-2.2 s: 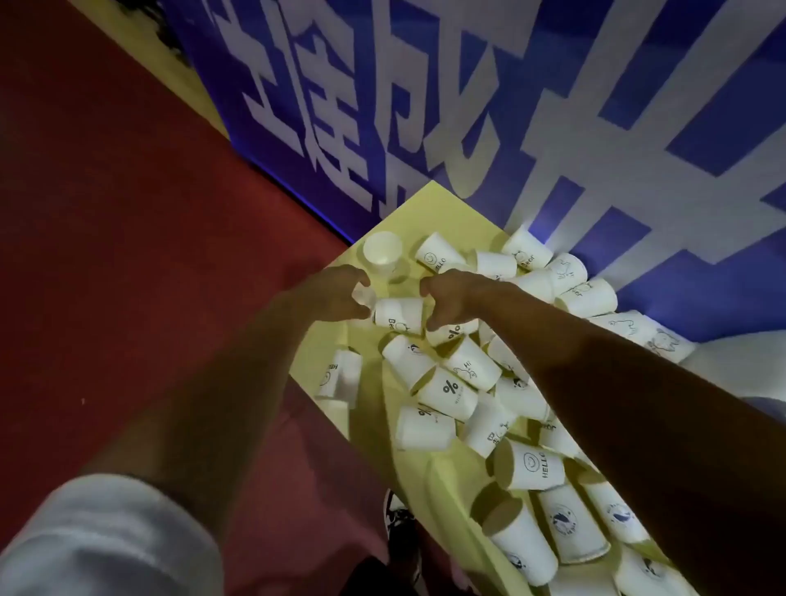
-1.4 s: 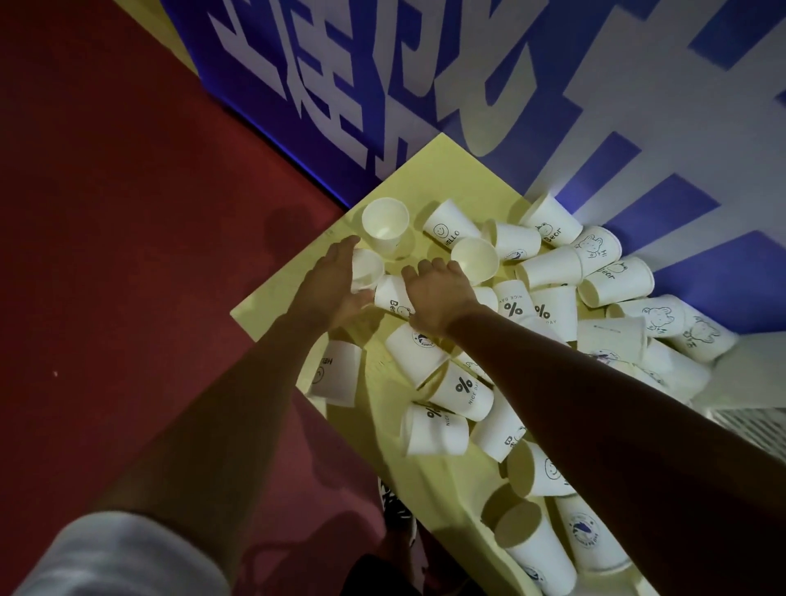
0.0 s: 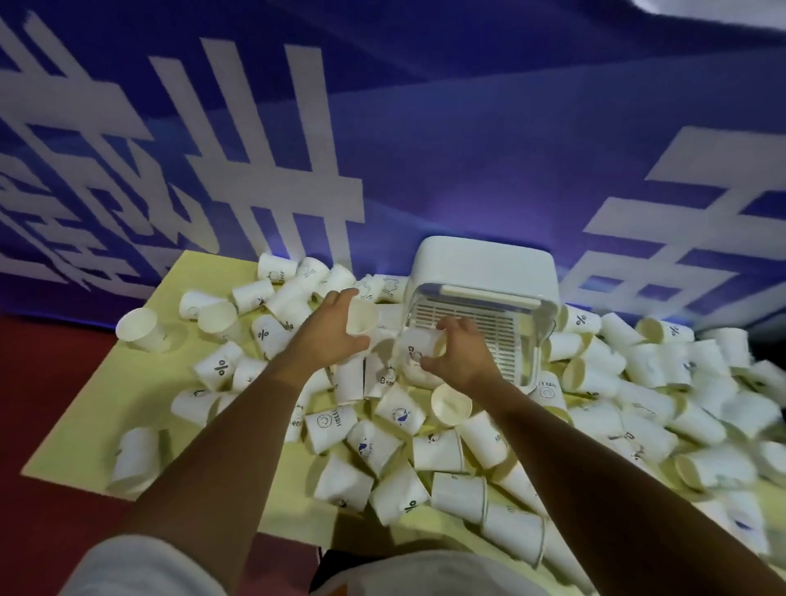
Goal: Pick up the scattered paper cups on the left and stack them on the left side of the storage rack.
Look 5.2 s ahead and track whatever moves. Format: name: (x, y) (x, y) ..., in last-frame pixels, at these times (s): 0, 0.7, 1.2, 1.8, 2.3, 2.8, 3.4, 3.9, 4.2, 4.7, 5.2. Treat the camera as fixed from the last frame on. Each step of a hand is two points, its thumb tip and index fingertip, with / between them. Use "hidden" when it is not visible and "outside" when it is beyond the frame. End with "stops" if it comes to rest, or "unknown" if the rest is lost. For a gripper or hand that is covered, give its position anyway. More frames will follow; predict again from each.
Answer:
white paper cup: (360, 316) (424, 330) (434, 332) (439, 341) (438, 344) (429, 342) hidden hidden hidden hidden hidden
white paper cup with black lettering: (421, 344) (462, 342) (469, 344) (471, 347) (481, 334) (448, 332) (430, 342) stops
white paper cup with smiley print: (135, 457) (135, 457) (135, 457) (135, 457) (135, 457) (135, 457) (135, 457) (135, 457) (135, 457) (135, 457) (153, 447)
left hand: (369, 338)/(356, 288) (427, 353)/(419, 308) (435, 355)/(426, 314) (435, 361)/(428, 321) (429, 366)/(427, 326) (396, 371)/(392, 335) (380, 380)/(374, 343) (355, 388)/(350, 350) (311, 405)/(301, 366) (199, 448)/(186, 415) (160, 457)/(136, 429)
right hand: (418, 361)/(438, 328) (454, 362)/(473, 327) (463, 363)/(479, 327) (468, 365)/(479, 330) (470, 349)/(494, 314) (438, 347)/(461, 313) (425, 359)/(441, 320) (394, 378)/(402, 334) (350, 400)/(354, 353) (255, 439)/(249, 395) (220, 467)/(209, 432)

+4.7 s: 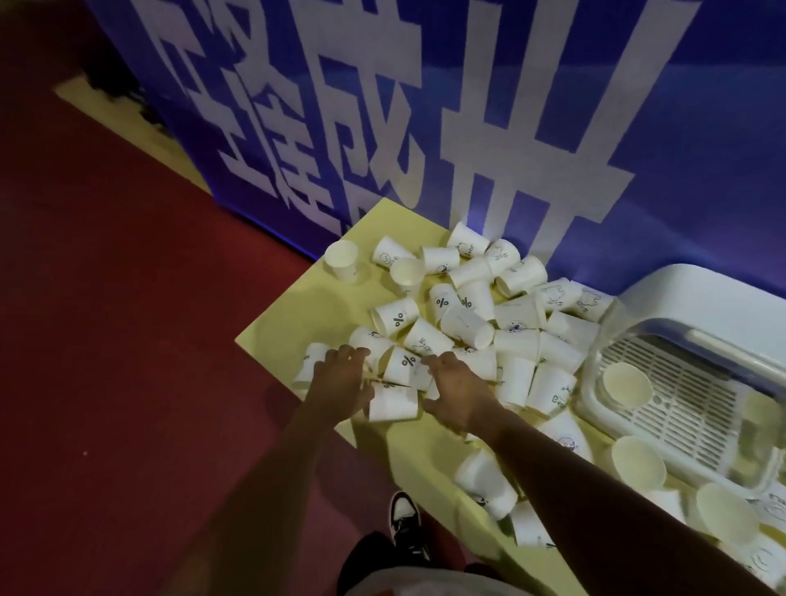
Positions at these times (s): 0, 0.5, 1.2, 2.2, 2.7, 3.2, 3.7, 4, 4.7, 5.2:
white paper cup with smiley print: (313, 365) (326, 364) (335, 352) (558, 420) (564, 408) (567, 418) (581, 417) (606, 404) (640, 385) (627, 384)
white paper cup with percent sign: (393, 402) (378, 400) (397, 398) (697, 437) (688, 383) (651, 386) (656, 387) (656, 387) hidden hidden
left hand: (371, 386)/(365, 351) (334, 377)/(321, 345) (355, 355)/(322, 336) (588, 422)/(558, 407) (585, 408)/(550, 395) (583, 411)/(558, 401) (627, 415)/(581, 393) (622, 406)/(589, 388) (595, 402)/(573, 396) (568, 414)/(554, 411)
right hand: (422, 401)/(425, 358) (381, 411)/(378, 374) (394, 420)/(412, 378) (662, 446)/(708, 433) (646, 395)/(692, 387) (620, 407)/(669, 395) (583, 441)/(602, 390) (602, 425)/(634, 391) (622, 395)/(674, 384) (590, 428)/(598, 417)

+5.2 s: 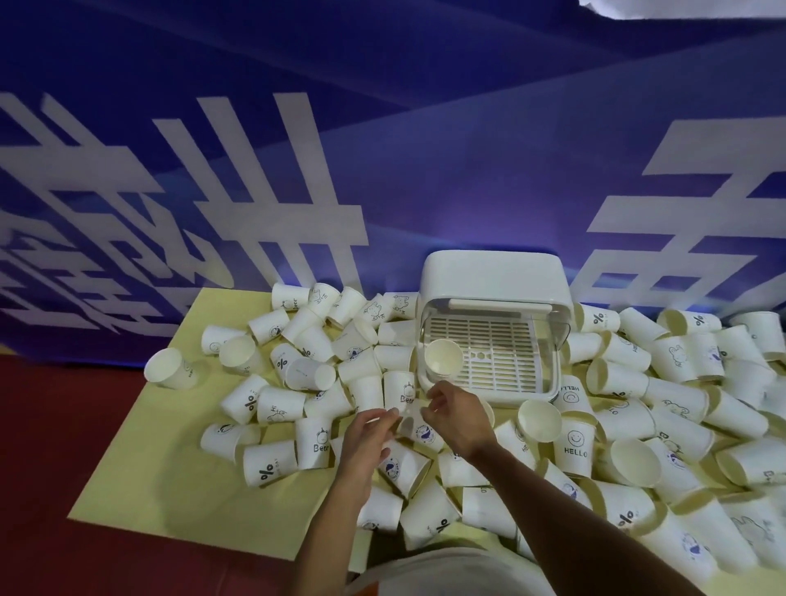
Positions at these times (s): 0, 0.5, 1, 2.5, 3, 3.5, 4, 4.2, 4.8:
white paper cup with percent sign: (269, 462) (269, 462) (269, 462) (286, 439) (311, 368) (370, 351) (408, 353) (414, 356) (447, 343)
white paper cup with bear print: (313, 442) (313, 442) (313, 442) (355, 395) (442, 334) (443, 351) hidden hidden hidden
left hand: (397, 412)/(391, 413) (316, 448)/(314, 450) (273, 456)/(277, 484) (284, 421)/(278, 451) (332, 369)/(306, 367) (387, 359)/(366, 345) (425, 369)/(406, 342) (426, 374)/(407, 345) (415, 379)/(394, 358)
right hand: (422, 412)/(427, 399) (353, 445)/(358, 434) (306, 440)/(317, 417) (343, 409)/(367, 411) (434, 358)/(451, 353) (443, 372)/(455, 358) (411, 360)/(429, 333) (412, 364)/(428, 335) (439, 362)/(461, 325)

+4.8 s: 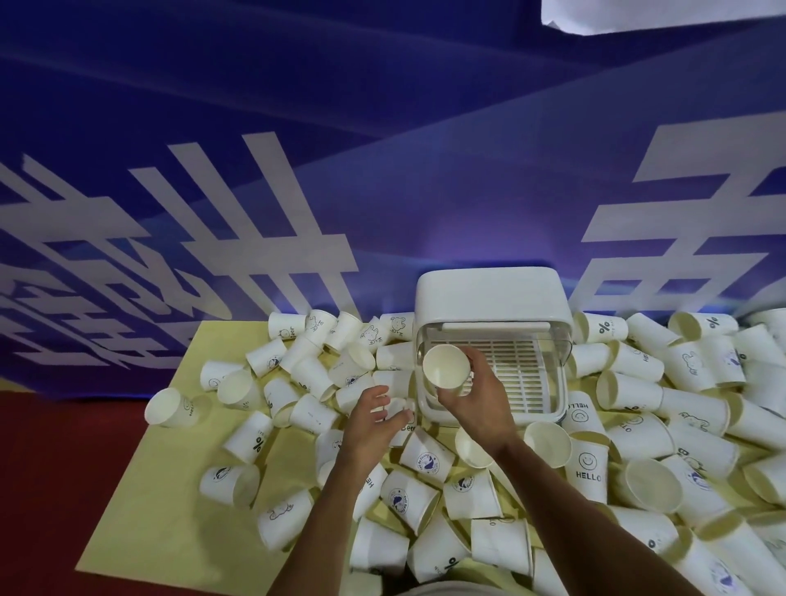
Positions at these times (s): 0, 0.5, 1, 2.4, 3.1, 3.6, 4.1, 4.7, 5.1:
white paper cup with percent sign: (445, 367) (430, 382) (442, 381) (442, 381) hidden hidden hidden hidden hidden
white paper cup: (169, 408) (169, 408) (169, 408) (172, 404) (268, 367) (374, 366) (380, 366) (399, 366) (446, 359)
white paper cup: (239, 390) (239, 390) (239, 390) (236, 386) (340, 348) (453, 356) (440, 372) hidden hidden
left hand: (411, 411)/(389, 388) (389, 417)/(371, 400) (251, 448)/(237, 438) (185, 415)/(162, 393) (275, 386)/(263, 344) (383, 389)/(373, 338) (387, 389)/(379, 340) (400, 398)/(401, 340) (393, 390)/(393, 356)
right hand: (434, 392)/(455, 351) (420, 393)/(425, 363) (304, 418)/(305, 382) (221, 402)/(230, 362) (319, 368)/(334, 321) (438, 377)/(457, 329) (435, 394)/(444, 347) (397, 401)/(402, 347) (437, 386)/(450, 342)

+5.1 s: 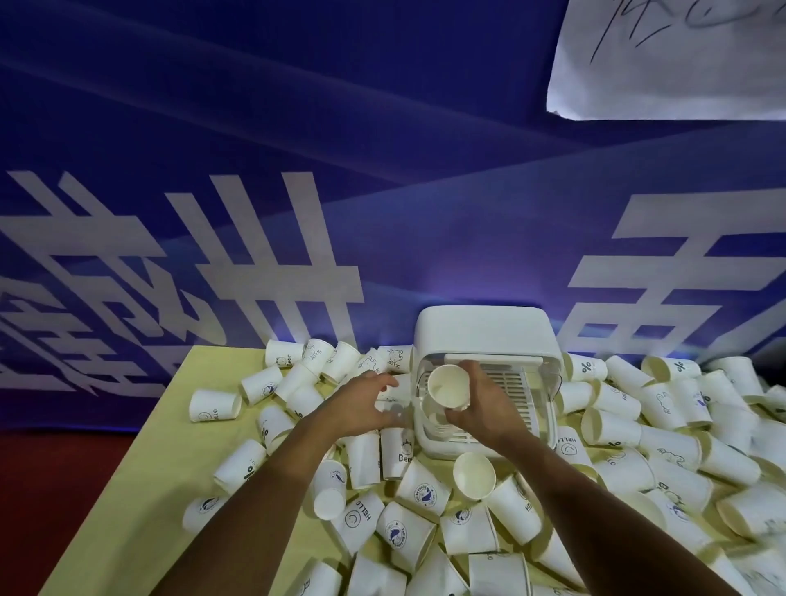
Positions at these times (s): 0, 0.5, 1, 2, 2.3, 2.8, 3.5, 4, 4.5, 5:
white paper cup: (448, 387) (438, 406) (438, 406) (438, 406) (438, 406) (438, 406) (438, 406) hidden hidden hidden
white paper cup with blue logo: (204, 512) (204, 512) (210, 514) (221, 518) (219, 529) (250, 471) (378, 404) (379, 410) (382, 408) (404, 401)
white paper cup with percent sign: (239, 466) (239, 466) (237, 471) (233, 481) (230, 478) (279, 413) (439, 372) (436, 394) (439, 402) hidden
left hand: (399, 414)/(398, 382) (359, 423)/(362, 399) (258, 485)/(255, 457) (200, 547)/(208, 501) (205, 561)/(199, 523) (254, 491)/(238, 464) (379, 431)/(360, 396) (379, 435)/(363, 397) (382, 432)/(366, 397) (407, 426)/(390, 399)
right hand: (441, 412)/(454, 370) (427, 415)/(441, 377) (322, 474)/(325, 433) (253, 471)/(233, 461) (244, 482)/(243, 463) (278, 432)/(290, 400) (429, 394)/(451, 350) (434, 416)/(448, 374) (437, 411)/(449, 383) (392, 413)/(411, 384)

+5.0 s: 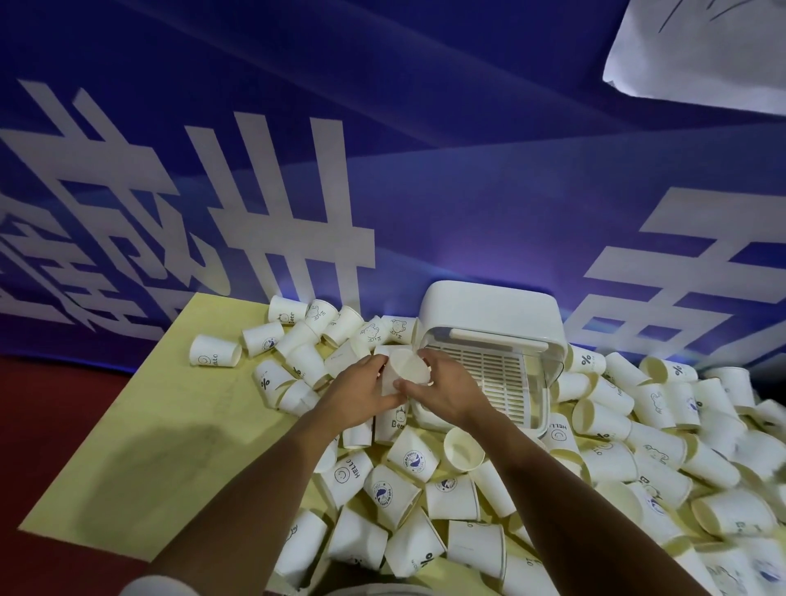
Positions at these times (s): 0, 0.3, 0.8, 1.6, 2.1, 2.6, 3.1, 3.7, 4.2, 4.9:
white paper cup with blue logo: (405, 370) (448, 355) (448, 369) (443, 375) (443, 375) (443, 375) (443, 375) (443, 375) (443, 375) hidden
white paper cup with HELLO smiley: (214, 351) (214, 351) (214, 351) (214, 351) (214, 351) (214, 351) (223, 351) (220, 352) (263, 359) (365, 362)
white paper cup with blue logo: (262, 338) (262, 338) (262, 338) (262, 338) (262, 338) (262, 338) (253, 345) (264, 316) (312, 324) (425, 339)
left hand: (407, 393)/(392, 366) (392, 399)/(381, 369) (382, 403)/(375, 374) (321, 413)/(314, 384) (245, 418)/(238, 396) (202, 373)/(204, 340) (203, 371)/(218, 338) (211, 367)/(212, 338) (266, 374)/(255, 346) (368, 385)/(355, 354)
right hand: (395, 378)/(414, 354) (443, 371)/(460, 332) (444, 391)/(458, 347) (362, 393)/(366, 358) (278, 401)/(284, 370) (262, 360)/(266, 336) (259, 344)/(251, 326) (254, 327)/(270, 307) (300, 337)/(320, 317) (412, 356)/(442, 317)

